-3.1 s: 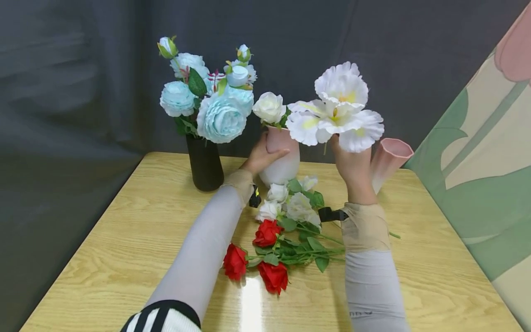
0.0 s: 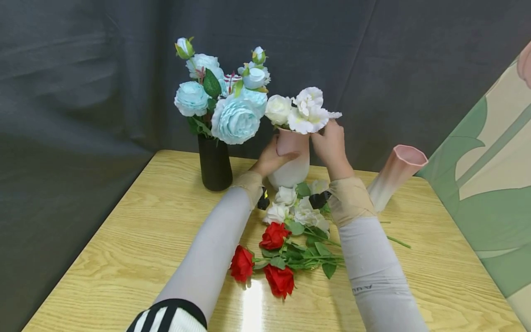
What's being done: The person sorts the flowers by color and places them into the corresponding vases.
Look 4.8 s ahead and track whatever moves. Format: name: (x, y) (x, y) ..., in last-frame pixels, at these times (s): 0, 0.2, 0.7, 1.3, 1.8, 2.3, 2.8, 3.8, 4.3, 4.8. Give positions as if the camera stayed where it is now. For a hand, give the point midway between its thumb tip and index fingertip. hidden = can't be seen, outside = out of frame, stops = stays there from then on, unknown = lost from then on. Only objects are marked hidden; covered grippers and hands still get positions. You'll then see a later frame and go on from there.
white iris flower: (309, 215) (309, 215) (309, 215) (309, 215) (309, 215) (309, 215) (311, 215) (327, 198) (342, 180) (352, 156)
right hand: (321, 120) (319, 128) (347, 127) (382, 156) (365, 184) (340, 215) (334, 222) (349, 208) (362, 195) (365, 174)

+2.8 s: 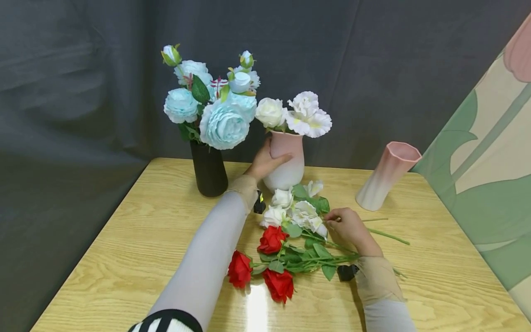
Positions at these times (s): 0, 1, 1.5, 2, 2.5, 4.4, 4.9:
white iris flower: (308, 217) (323, 199) (337, 180) (345, 156) (342, 131) (297, 106) (319, 95)
right hand: (332, 222) (346, 207) (358, 194) (359, 172) (349, 144) (311, 117) (318, 107)

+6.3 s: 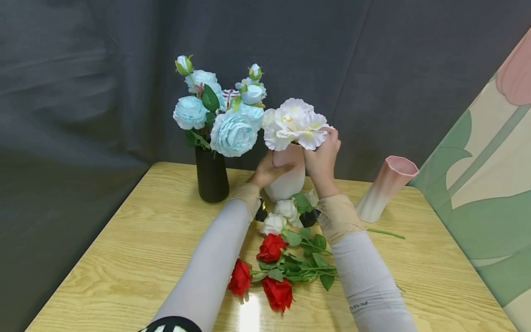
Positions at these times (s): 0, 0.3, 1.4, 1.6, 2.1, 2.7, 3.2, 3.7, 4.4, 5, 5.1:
white rose with leafy stem: (285, 209) (285, 209) (285, 209) (285, 209) (285, 209) (285, 208) (288, 207) (297, 200) (296, 192) (311, 182) (313, 180)
right hand: (314, 133) (327, 139) (354, 180) (351, 192) (349, 211) (345, 224) (347, 225) (354, 219) (353, 211) (354, 202) (354, 201)

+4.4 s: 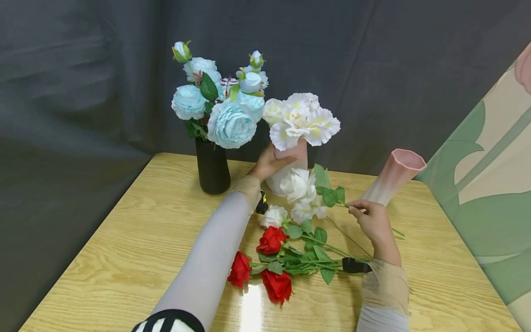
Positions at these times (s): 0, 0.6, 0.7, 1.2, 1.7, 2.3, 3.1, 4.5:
white rose with leafy stem: (298, 185) (313, 175) (315, 173) (325, 170) (334, 171) (357, 142) (484, 104) outside
right hand: (355, 205) (357, 197) (356, 196) (355, 193) (350, 192) (339, 182) (350, 141) (387, 135)

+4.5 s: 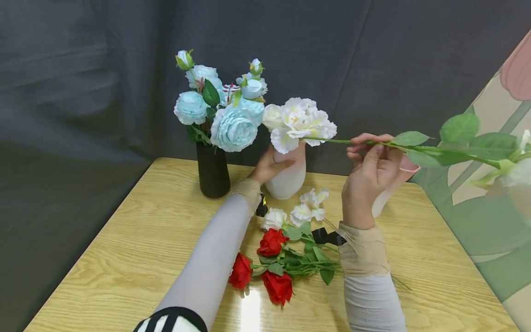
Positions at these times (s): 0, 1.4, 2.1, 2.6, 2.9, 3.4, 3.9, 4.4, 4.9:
white rose with leafy stem: (516, 171) (417, 89) (367, 84) (346, 99) (356, 104) (335, 86) (316, 92) (332, 100) (318, 102)
right hand: (382, 137) (330, 120) (316, 127) (317, 137) (328, 128) (322, 114) (320, 113) (325, 125) (319, 129)

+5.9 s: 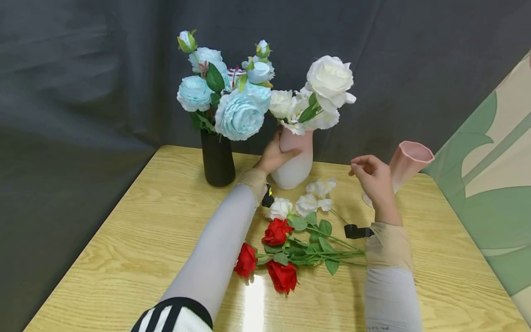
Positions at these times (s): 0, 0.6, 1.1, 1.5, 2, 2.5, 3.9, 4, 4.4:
white iris flower: (316, 197) (316, 197) (316, 197) (315, 199) (319, 200) (320, 196) (327, 153) (332, 144) (334, 92)
right hand: (357, 163) (355, 196) (341, 210) (340, 213) (344, 219) (346, 213) (342, 174) (340, 166) (334, 129)

